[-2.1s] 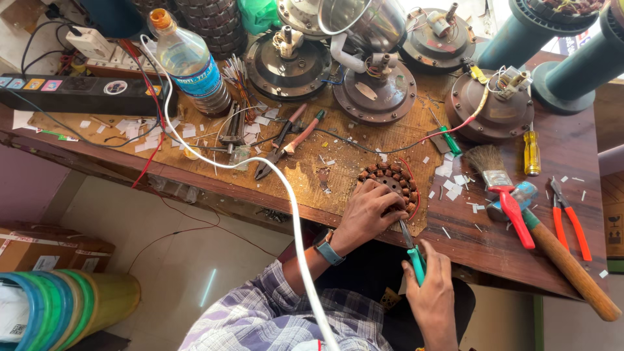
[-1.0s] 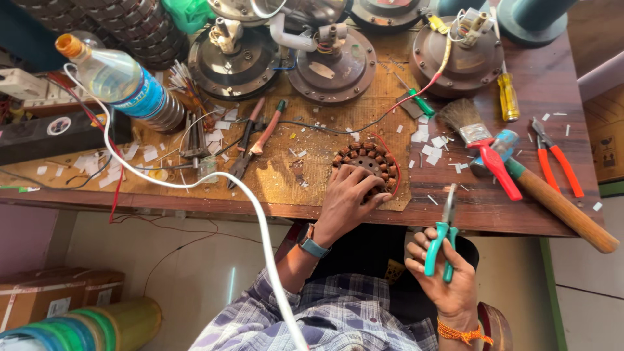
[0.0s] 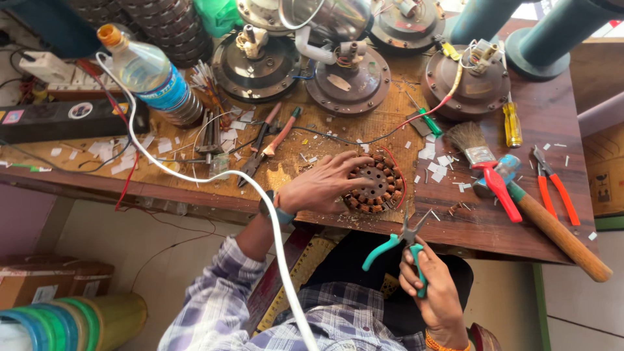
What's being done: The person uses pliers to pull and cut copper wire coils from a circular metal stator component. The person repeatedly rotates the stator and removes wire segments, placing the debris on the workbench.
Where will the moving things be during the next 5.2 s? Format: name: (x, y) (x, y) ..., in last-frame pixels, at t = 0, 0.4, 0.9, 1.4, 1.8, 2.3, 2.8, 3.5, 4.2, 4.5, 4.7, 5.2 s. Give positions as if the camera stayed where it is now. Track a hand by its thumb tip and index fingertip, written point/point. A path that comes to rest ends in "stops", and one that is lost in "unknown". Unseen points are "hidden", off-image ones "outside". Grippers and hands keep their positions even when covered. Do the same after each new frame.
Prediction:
teal-handled needle-nose pliers: (407, 239) (390, 250) (405, 245) (395, 240) (387, 232) (390, 242) (385, 244) (439, 242) (429, 243) (427, 241) (432, 243) (437, 262)
round metal stator with copper coils: (372, 183) (368, 182) (369, 179) (357, 185) stops
curled copper coil piece: hidden hidden hidden hidden hidden hidden (371, 212) (446, 208) (429, 208) (428, 207) (432, 213) (432, 213)
left hand: (341, 211)/(378, 184) (342, 212)/(373, 182) (364, 215)/(356, 186) (367, 214)/(362, 202) (367, 231)/(378, 209) (365, 221)/(377, 209) (368, 223)/(369, 187) (363, 220)/(364, 197) (361, 219)/(361, 205) (361, 218)/(359, 205) (360, 220)/(359, 206) (334, 222)/(361, 188)
right hand: (422, 254)/(406, 235) (403, 264)/(397, 247) (416, 258)/(413, 243) (402, 250)/(404, 235) (391, 244)/(390, 225) (390, 256)/(401, 231) (392, 257)/(379, 257) (429, 261)/(422, 252) (424, 265)/(413, 241) (425, 271)/(423, 242) (431, 271)/(437, 238) (437, 284)/(437, 252)

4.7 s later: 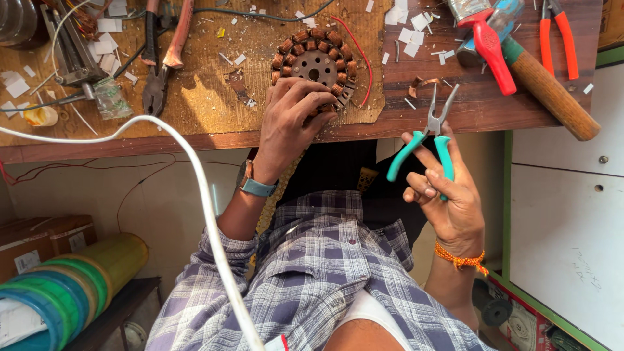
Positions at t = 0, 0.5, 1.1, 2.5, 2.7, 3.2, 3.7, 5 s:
teal-handled needle-nose pliers: (432, 132) (437, 153) (375, 146) (381, 150) (372, 154) (367, 161) (432, 143) (410, 149)
round metal stator with copper coils: (314, 70) (321, 70) (325, 80) (327, 86) (329, 86) (323, 82) (321, 81) (330, 85)
curled copper coil piece: hidden hidden hidden hidden hidden hidden (445, 100) (420, 59)
left hand: (335, 118)/(331, 100) (304, 124)/(330, 71) (330, 137)/(337, 76) (334, 134)/(336, 80) (335, 137)/(340, 82) (331, 137)/(335, 80) (331, 130)/(332, 76) (316, 131)/(358, 62)
right hand: (431, 171)/(438, 122) (438, 181)/(438, 140) (390, 167)/(388, 142) (381, 177)/(368, 173) (380, 178)/(371, 177) (353, 182)/(345, 182) (411, 163)/(404, 154) (436, 160)/(413, 146)

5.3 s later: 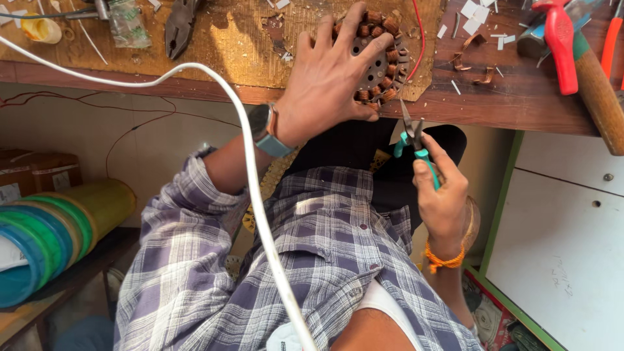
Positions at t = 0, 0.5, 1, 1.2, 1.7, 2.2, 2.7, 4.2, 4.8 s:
teal-handled needle-nose pliers: (413, 141) (410, 138) (402, 137) (402, 140) (478, 182) (486, 129) (504, 97) (389, 142) (393, 142)
curled copper coil piece: hidden hidden hidden (386, 96) (522, 151) hidden hidden hidden hidden
left hand: (368, 118)/(388, 34) (365, 125)/(385, 47) (386, 91)/(382, 41) (388, 99)/(385, 43) (361, 124)/(385, 45) (361, 120)/(381, 45) (380, 123)/(380, 44) (372, 139)/(389, 41) (379, 113)/(386, 46)
right hand: (417, 161)/(423, 136) (413, 147)/(415, 124) (394, 145)/(411, 123) (391, 150)/(398, 138) (488, 194)/(462, 212) (472, 142)/(463, 146) (529, 103)/(522, 74) (386, 147)/(396, 123) (383, 150)/(398, 132)

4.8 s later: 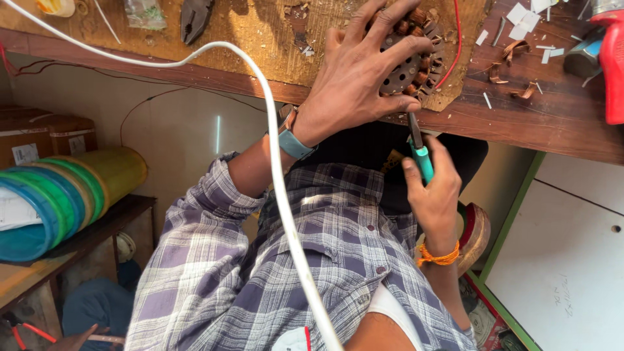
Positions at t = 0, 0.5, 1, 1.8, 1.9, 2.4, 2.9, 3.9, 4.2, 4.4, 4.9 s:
teal-handled needle-nose pliers: (418, 147) (472, 140) (536, 118) (422, 149) (424, 150) (418, 145) (422, 150) (416, 158) (417, 156) (437, 178) (502, 140)
curled copper coil piece: (410, 101) (483, 90) (496, 76) stops
curled copper coil piece: hidden hidden hidden hidden hidden hidden hidden (411, 105) (411, 105) (447, 123) (533, 87)
left hand: (407, 115)/(427, 44) (393, 125)/(427, 45) (378, 130)/(420, 48) (399, 124)/(421, 32) (398, 125)/(419, 31) (418, 131)/(411, 16) (402, 133)/(422, 49) (386, 127)/(411, 62) (389, 127)/(414, 62) (389, 126)/(415, 59) (398, 122)/(415, 52)
right hand: (407, 154)/(424, 136) (477, 160)/(439, 159) (569, 123)/(601, 92) (424, 161)/(436, 137) (426, 159)/(436, 131) (413, 151)/(427, 123) (410, 159)/(415, 150) (404, 173)/(403, 149) (416, 182)/(401, 156) (437, 201)/(409, 171) (518, 148)/(482, 137)

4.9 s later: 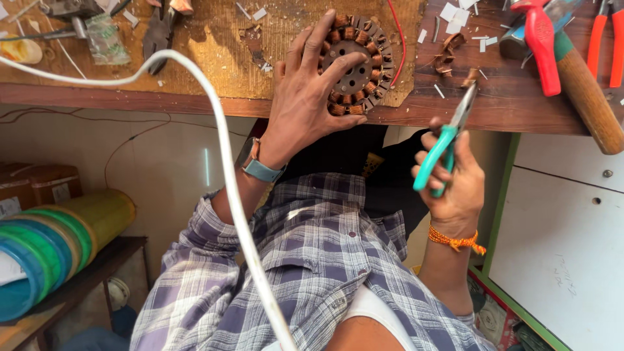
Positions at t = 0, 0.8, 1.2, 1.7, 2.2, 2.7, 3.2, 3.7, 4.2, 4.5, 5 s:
teal-handled needle-nose pliers: (453, 128) (434, 169) (387, 156) (385, 152) (405, 163) (439, 114) (523, 208) (521, 222) (408, 181) (382, 166) (383, 146)
round metal stator with copper coils: (351, 66) (340, 75) (358, 78) (353, 74) (356, 76) (348, 72) (333, 67) (333, 67) (342, 79) (353, 84) (354, 71)
curled copper coil piece: (471, 77) (478, 59) stops
curled copper coil piece: hidden (466, 109) (466, 109) (466, 109) (466, 109) (466, 109) (466, 109) (477, 77) stops
curled copper coil piece: hidden hidden hidden (365, 110) (418, 110) (444, 67) hidden hidden hidden hidden hidden
left hand: (359, 125)/(359, 60) (325, 135)/(358, 49) (359, 135)/(365, 51) (377, 117)/(356, 42) (355, 142)/(367, 68) (360, 137)/(362, 67) (397, 126)/(396, 84) (472, 98)/(475, 74) (308, 134)/(368, 73) (339, 142)/(370, 57) (367, 142)/(360, 48)
right hand: (468, 133)/(435, 128) (451, 173)/(422, 157) (388, 171)/(392, 145) (379, 158)/(391, 132) (412, 171)/(392, 184) (451, 133)/(423, 115) (546, 235)/(524, 189) (531, 259)/(519, 209) (418, 196)/(412, 176) (388, 179)/(392, 160) (386, 156)/(386, 130)

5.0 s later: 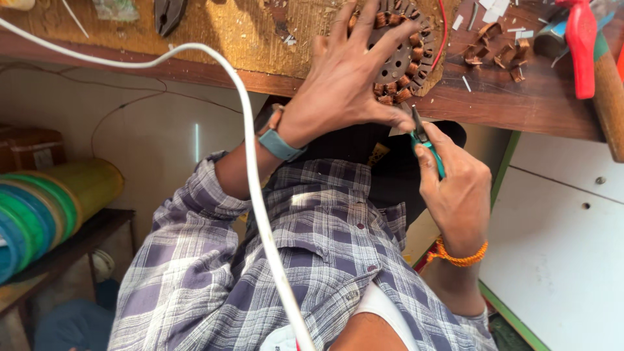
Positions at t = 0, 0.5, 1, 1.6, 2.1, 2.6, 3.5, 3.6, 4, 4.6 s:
teal-handled needle-nose pliers: (420, 137) (414, 142) (411, 143) (405, 148) (415, 147) (411, 144) (484, 135) (499, 133) (504, 127) (495, 118)
curled copper coil piece: (403, 95) hidden hidden hidden (410, 97) (409, 93) (533, 73) (538, 71) (548, 65) (525, 64)
left hand: (400, 132)/(411, 27) (402, 97)/(408, 29) (400, 94)/(399, 18) (401, 115)/(390, 22) (386, 121)/(389, 26) (385, 115)/(383, 19) (383, 131)/(403, 20) (380, 128)/(402, 15) (385, 126)/(405, 6) (383, 132)/(394, 15)
right hand: (422, 149)/(426, 121) (401, 147)/(425, 120) (413, 149)/(406, 127) (383, 160)/(446, 125) (402, 155)/(479, 125) (401, 150)/(453, 120) (483, 141)/(486, 122) (493, 137)/(510, 122) (494, 131)/(564, 92) (497, 121)/(550, 83)

